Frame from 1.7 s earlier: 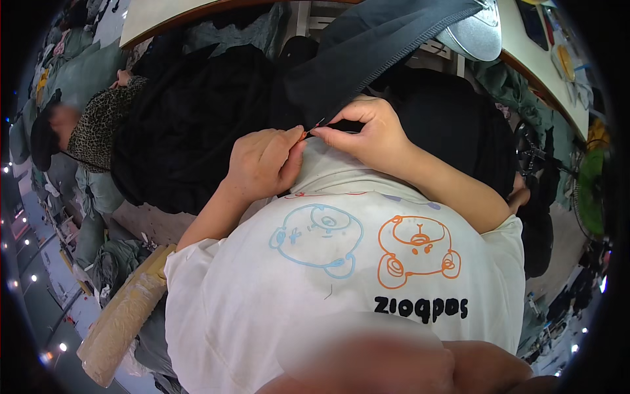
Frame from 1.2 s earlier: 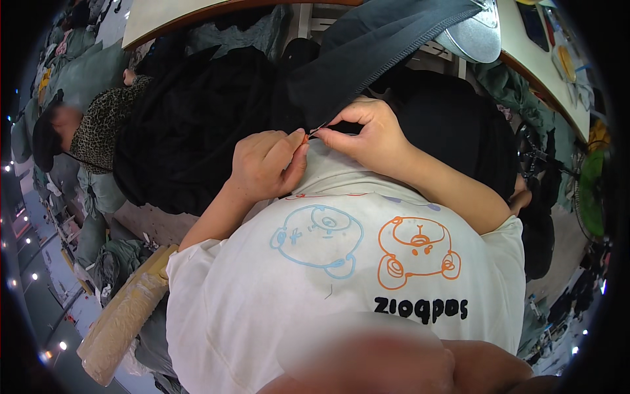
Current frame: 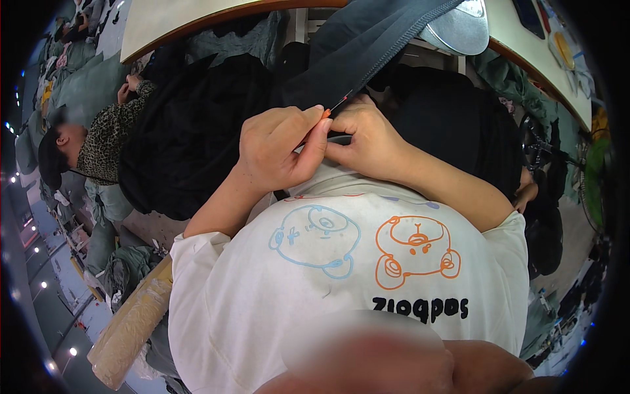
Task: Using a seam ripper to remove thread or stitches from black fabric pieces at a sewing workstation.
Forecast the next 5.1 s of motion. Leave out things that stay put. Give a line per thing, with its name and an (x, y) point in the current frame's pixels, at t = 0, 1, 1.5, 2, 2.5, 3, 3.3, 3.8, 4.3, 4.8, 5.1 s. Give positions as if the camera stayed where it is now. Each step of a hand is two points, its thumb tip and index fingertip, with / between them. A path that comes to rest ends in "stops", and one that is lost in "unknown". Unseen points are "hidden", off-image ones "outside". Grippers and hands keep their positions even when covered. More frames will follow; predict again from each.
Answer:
orange-handled seam ripper: (326, 114) (333, 120) (360, 84) (388, 50) (389, 49) (409, 39) (419, 29) (425, 22) (425, 24) (431, 20) (427, 18)
black garment with overlocked seams: (337, 67) (334, 68) (344, 50) (347, 31) (341, 28) (340, 22) (338, 17) (337, 11) (339, 7) outside outside
left hand: (321, 119)/(321, 112) (332, 127)/(329, 115) (358, 94)/(357, 82) (384, 64)/(381, 48) (381, 58)/(380, 50) (401, 49)/(403, 39) (409, 41)/(415, 31) (417, 35)/(428, 21) (419, 32)/(419, 23) (426, 26)/(424, 17) (423, 31)/(422, 21)
right hand: (320, 146)/(325, 140) (315, 158)/(321, 148) (325, 151)/(310, 134) (331, 145)/(320, 134) (324, 144)/(318, 134) (324, 145)/(319, 135) (324, 144)/(321, 136) (322, 142)/(318, 131) (324, 144)/(320, 134) (326, 153)/(325, 140) (323, 157)/(322, 145)

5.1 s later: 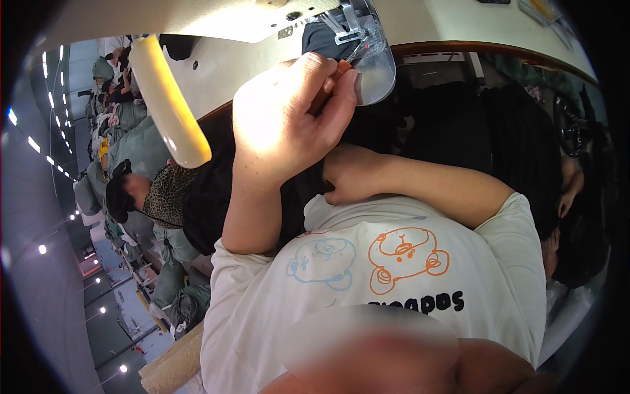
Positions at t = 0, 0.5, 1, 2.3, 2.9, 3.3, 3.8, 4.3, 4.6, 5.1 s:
orange-handled seam ripper: (343, 67) (319, 111) hidden (334, 121) (248, 135) (200, 170) (288, 162) (277, 175) (248, 177) (261, 132)
black garment with overlocked seams: (320, 44) (327, 88) (266, 180) (309, 181) (301, 147) (329, 152) (336, 180) (337, 177) (333, 179) (359, 139)
left hand: (347, 79)/(336, 75) (357, 127)/(312, 116) (132, 245)/(135, 231) (344, 134)/(341, 122) (250, 132)/(265, 109) (209, 156)/(221, 149) (335, 157)/(329, 151) (308, 150)/(308, 142) (300, 170)/(294, 119) (342, 87)/(335, 83)
right hand: (336, 198)/(337, 187) (325, 207)/(329, 199) (337, 127)/(333, 130) (343, 194)/(338, 193) (323, 178)/(316, 131) (391, 138)/(392, 107) (350, 168)/(345, 150) (368, 155)/(362, 143) (371, 157)/(368, 145) (383, 87)/(390, 87)

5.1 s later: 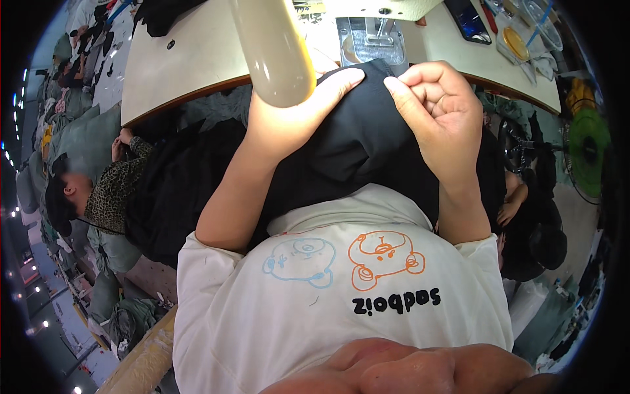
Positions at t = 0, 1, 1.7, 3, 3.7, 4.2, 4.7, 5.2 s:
orange-handled seam ripper: (261, 110) (287, 50) (245, 128) (271, 205) (270, 209) (271, 203) (256, 189) (264, 205)
black garment with overlocked seams: (354, 133) (345, 109) (331, 141) (284, 146) (284, 148) (284, 149) (279, 143) (279, 144)
left hand: (342, 83)/(338, 78) (333, 45)/(321, 49) (277, 103)/(264, 95) (271, 207)/(268, 202) (267, 212)/(266, 204) (271, 208)/(268, 199) (256, 199)/(255, 188) (260, 213)/(262, 200)
right hand: (390, 88)/(396, 90) (379, 74)/(386, 57) (331, 217)/(356, 214) (276, 201)/(290, 208) (274, 202)/(294, 209) (280, 201)/(278, 201) (288, 205)/(289, 201) (282, 202)/(285, 198)

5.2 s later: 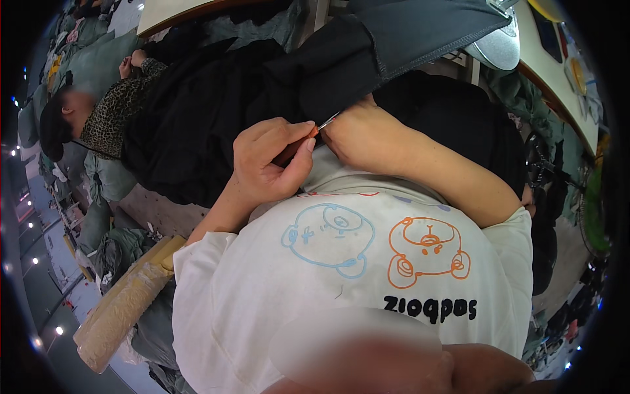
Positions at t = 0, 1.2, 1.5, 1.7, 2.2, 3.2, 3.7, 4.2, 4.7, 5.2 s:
orange-handled seam ripper: (313, 132) (323, 125) (334, 119) (346, 111) (365, 98) (373, 100) (371, 106) (402, 82) (452, 58) (480, 43)
black garment with overlocked seams: (340, 69) (348, 63) (349, 61) (349, 59) (352, 53) (382, 58) (379, 60) (387, 48) (411, 28) (413, 8)
left hand: (306, 141)/(312, 126) (317, 132)/(323, 116) (325, 128)/(333, 110) (337, 119)/(346, 102) (356, 106)/(368, 90) (365, 108)/(375, 88) (363, 115)/(370, 93) (390, 91)/(401, 77) (438, 64)/(452, 54) (469, 50)/(480, 43)
right hand: (328, 135)/(330, 133) (329, 147)/(322, 139) (328, 147)/(317, 134) (319, 142)/(302, 123) (317, 141)/(296, 119) (379, 107)/(375, 95) (374, 112)/(372, 113) (374, 117)/(376, 112) (387, 116)/(391, 106) (376, 117)/(376, 109)

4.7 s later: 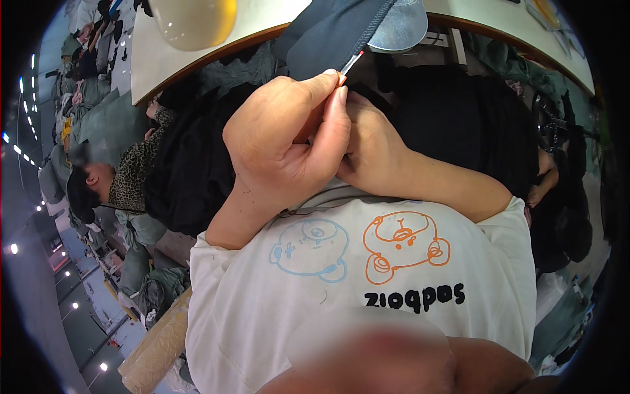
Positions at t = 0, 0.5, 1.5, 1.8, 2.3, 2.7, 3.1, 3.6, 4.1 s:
orange-handled seam ripper: (341, 79) (364, 45) (381, 27) (382, 13) (399, 9) (422, 120) (308, 118) (342, 138) (343, 142)
black garment with overlocked seams: (315, 57) (317, 32) (320, 1) outside (337, 15) (351, 39) (354, 154) (356, 155) (365, 166)
left hand: (331, 91)/(335, 77) (356, 59)/(361, 46) (382, 38)/(371, 37) (386, 26)/(370, 36) (402, 18)/(385, 29) (416, 124)/(420, 113) (339, 128)/(341, 115) (339, 149)/(354, 98) (341, 152)/(354, 104)
right hand: (319, 150)/(315, 141) (312, 152)/(311, 144) (315, 153)/(314, 146) (315, 155)/(318, 149) (306, 162)/(311, 156) (362, 162)/(343, 152) (386, 126)/(378, 120) (393, 91)/(375, 86) (393, 104)/(375, 98)

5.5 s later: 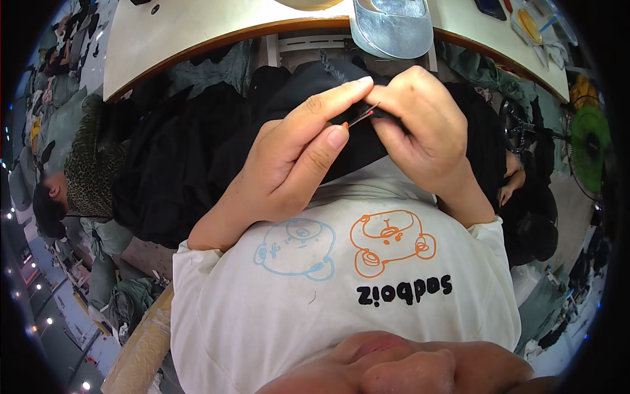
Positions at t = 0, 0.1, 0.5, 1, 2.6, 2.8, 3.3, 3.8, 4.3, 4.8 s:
orange-handled seam ripper: (345, 126) (339, 123) (338, 127) (338, 121) (383, 102) (320, 61) (315, 22) (323, 15) (303, 55) (289, 63)
black garment with overlocked seams: (356, 146) (355, 143) (354, 141) (353, 139) (451, 133) (403, 103) (389, 66) (387, 65) (370, 75) (372, 89)
left hand: (332, 131)/(358, 86) (331, 128)/(357, 89) (330, 134)/(354, 91) (333, 129)/(353, 88) (414, 118)/(398, 117) (366, 62)/(339, 81) (375, 33)/outside (377, 33)/(354, 7) (346, 64)/(324, 28) (309, 61)/(325, 52)
right hand: (376, 112)/(372, 99) (377, 105)/(379, 94) (370, 107)/(378, 107) (363, 113)/(371, 109) (493, 88)/(502, 76) (426, 37)/(443, 46) outside outside (369, 82)/(385, 63) (447, 53)/(452, 45)

